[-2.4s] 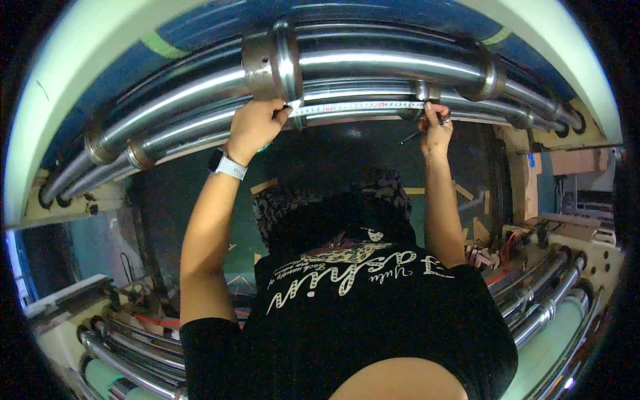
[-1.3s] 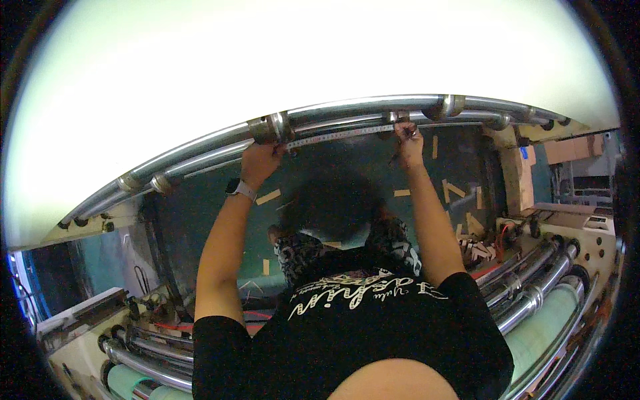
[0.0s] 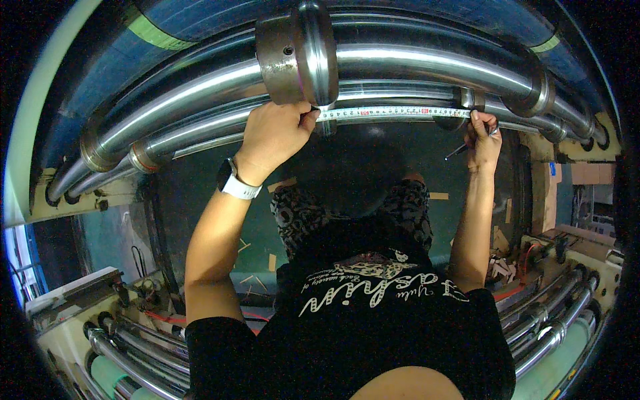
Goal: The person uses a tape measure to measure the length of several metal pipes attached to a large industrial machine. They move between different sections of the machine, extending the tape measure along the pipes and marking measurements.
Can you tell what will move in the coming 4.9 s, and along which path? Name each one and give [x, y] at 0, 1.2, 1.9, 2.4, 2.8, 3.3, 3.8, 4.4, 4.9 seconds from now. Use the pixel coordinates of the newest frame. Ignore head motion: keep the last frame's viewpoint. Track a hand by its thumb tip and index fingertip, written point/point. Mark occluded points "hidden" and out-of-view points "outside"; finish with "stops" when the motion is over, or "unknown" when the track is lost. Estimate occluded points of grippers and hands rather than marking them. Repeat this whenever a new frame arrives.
green tape measure with white blade: [385, 113] [390, 113] [332, 157] [261, 213] [268, 210] [265, 214] [270, 208] [253, 202] [209, 206]
long silver hex key: [462, 148] [471, 146] hidden hidden [460, 151] [492, 148] [498, 141] [453, 139] [452, 134]
small dark hex key: [489, 131] [488, 130] hidden hidden hidden [463, 142] [463, 136] [452, 132] [451, 127]
left hand: [313, 115]/[307, 116] [315, 116]/[307, 118] [280, 166]/[275, 164] [230, 230]/[226, 233] [237, 227]/[233, 234] [236, 232]/[230, 238] [236, 227]/[233, 233] [222, 216]/[217, 220] [192, 212]/[187, 214]
right hand: [475, 111]/[477, 118] [470, 114]/[472, 121] [440, 173]/[446, 164] [436, 182]/[435, 177] [455, 154]/[451, 145] [467, 147]/[464, 140] [470, 145]/[466, 139] [453, 142]/[452, 146] [448, 135]/[448, 140]

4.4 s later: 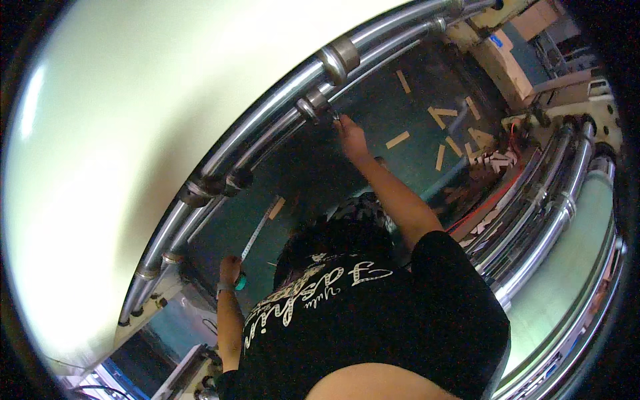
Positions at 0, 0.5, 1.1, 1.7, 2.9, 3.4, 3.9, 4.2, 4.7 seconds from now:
green tape measure with white blade: [254, 237] [227, 256] [256, 223] [253, 241] [257, 236] [268, 223] [289, 251] [284, 251] [296, 265]
large steel shaft collar: [339, 60] [339, 60] [339, 60] [339, 60] [326, 56] [326, 58] [325, 74] [328, 69] [329, 76]
long silver hex key: [337, 119] [334, 116] [357, 103] [343, 71] [337, 83] hidden hidden hidden hidden
left hand: [240, 257]/[239, 261] [218, 265]/[217, 269] [235, 240]/[234, 243] [237, 255]/[238, 260] [241, 249]/[239, 251] [258, 250]/[260, 253] [286, 259]/[286, 266] [277, 263]/[278, 269] [296, 277]/[292, 277]
right hand: [337, 121]/[341, 123] [330, 120]/[334, 123] [351, 110]/[349, 99] [338, 69]/[337, 62] [328, 75]/[329, 80] [326, 77]/[325, 87] [326, 91]/[325, 88] [332, 89]/[328, 83] [330, 87]/[335, 92]

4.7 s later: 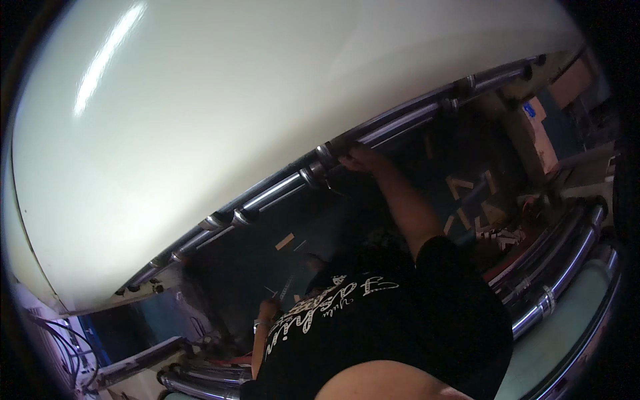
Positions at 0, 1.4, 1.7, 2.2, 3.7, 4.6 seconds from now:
green tape measure with white blade: [284, 292] [286, 284] [288, 284] [290, 281] [278, 277] [272, 274]
large steel shaft collar: [333, 150] [336, 150] [337, 152] [343, 151] [342, 143] [295, 166]
left hand: [281, 302]/[278, 301] [281, 300]/[280, 301] [282, 301]/[281, 301] [282, 296]/[281, 297] [266, 287]/[267, 288] [265, 278]/[263, 281]
right hand: [341, 153]/[345, 157] [343, 147]/[350, 158] [345, 144]/[351, 155] [344, 147]/[347, 153] [336, 144]/[337, 141] [307, 165]/[309, 171]

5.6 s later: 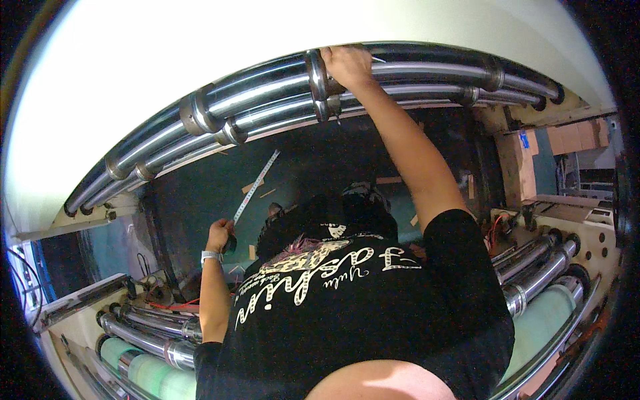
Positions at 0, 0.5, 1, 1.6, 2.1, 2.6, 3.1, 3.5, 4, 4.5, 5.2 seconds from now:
green tape measure with white blade: [250, 194] [250, 187] [245, 187] [246, 132] [262, 103] [265, 100] [268, 100] [265, 99] [269, 99] stops
large steel shaft collar: [325, 72] [325, 72] [326, 72] [321, 77] [321, 77] [321, 77] [321, 77] [321, 77] [331, 80] stops
long silver hex key: [374, 60] [372, 57] [375, 57] [348, 78] [348, 86] [358, 90] [351, 106] [349, 115] [342, 134] [330, 136] [342, 133]
left hand: [232, 221]/[233, 228] [231, 211]/[233, 217] [229, 216]/[230, 221] [197, 171]/[193, 178] [201, 127]/[200, 126] [209, 118]/[207, 110] [212, 116]/[209, 113] [212, 117]/[209, 116] [208, 121]/[206, 117] [208, 122]/[205, 111] [207, 122]/[204, 112]
right hand: [322, 47]/[332, 46] [323, 44]/[329, 41] [325, 44]/[333, 44] [340, 79]/[346, 75] [338, 82]/[341, 83] [348, 83]/[349, 87] [353, 78]/[354, 82] [351, 78]/[352, 82] [349, 93]/[355, 99] [344, 95]/[340, 104] [346, 93]/[352, 95]

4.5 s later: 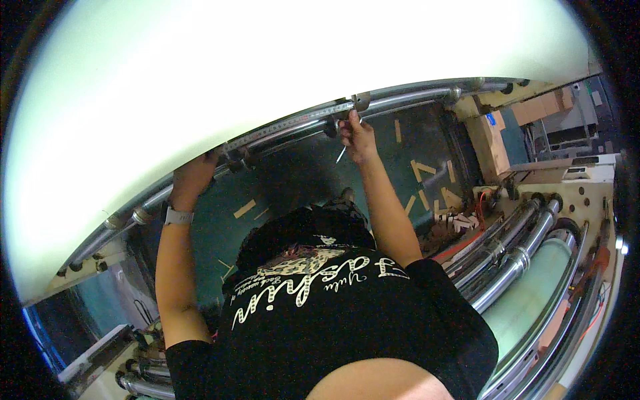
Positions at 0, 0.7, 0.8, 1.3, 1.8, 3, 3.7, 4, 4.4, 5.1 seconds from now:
long silver hex key: [343, 151] [358, 147] [360, 110] [361, 131] [361, 130] [361, 140] [341, 150] stops
left hand: [219, 151]/[211, 139] [219, 151]/[212, 140] [219, 152]/[212, 141] [223, 150]/[216, 136] [224, 148]/[219, 147] [221, 148]/[216, 148] stops
right hand: [352, 111]/[347, 119] [358, 109]/[362, 110] [355, 107]/[360, 105] [360, 100]/[362, 103] [361, 98]/[363, 102] [362, 105]/[369, 105] [353, 108]/[343, 119] stops

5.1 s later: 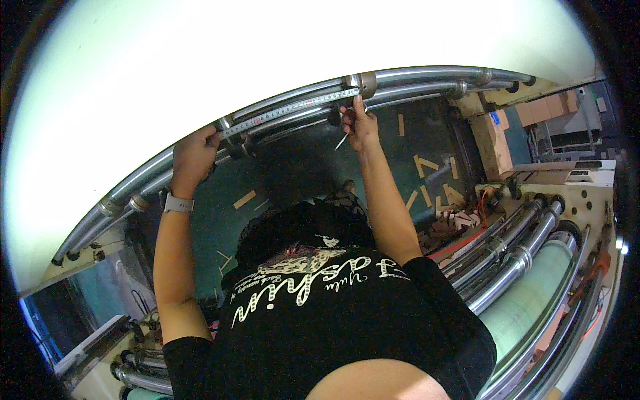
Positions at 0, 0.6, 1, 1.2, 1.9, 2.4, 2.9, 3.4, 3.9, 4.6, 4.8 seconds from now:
green tape measure with white blade: [285, 109] [286, 110] [285, 109] [286, 107] [285, 108] [284, 108] [286, 105] [285, 105] [283, 110] [262, 180] [259, 179]
long silver hex key: [344, 139] [371, 108] [365, 119] [368, 118] [366, 119] [366, 118] [369, 116] [367, 117] [387, 114] hidden hidden
left hand: [218, 136]/[214, 135] [222, 135]/[216, 132] [222, 134]/[219, 135] [222, 133]/[219, 133] [222, 132]/[219, 133] [221, 132]/[220, 131] [225, 129]/[221, 130] [225, 130]/[221, 130] [221, 135]/[215, 138] [225, 203]/[222, 202] [225, 203]/[220, 205]
right hand: [357, 96]/[350, 106] [363, 91]/[366, 90] [365, 83]/[367, 87] [367, 81]/[371, 87] [366, 82]/[371, 89] [366, 82]/[371, 89] [368, 82]/[370, 81] [366, 79]/[371, 86] [373, 81]/[378, 81] [383, 100]/[368, 89] [384, 96]/[371, 82]

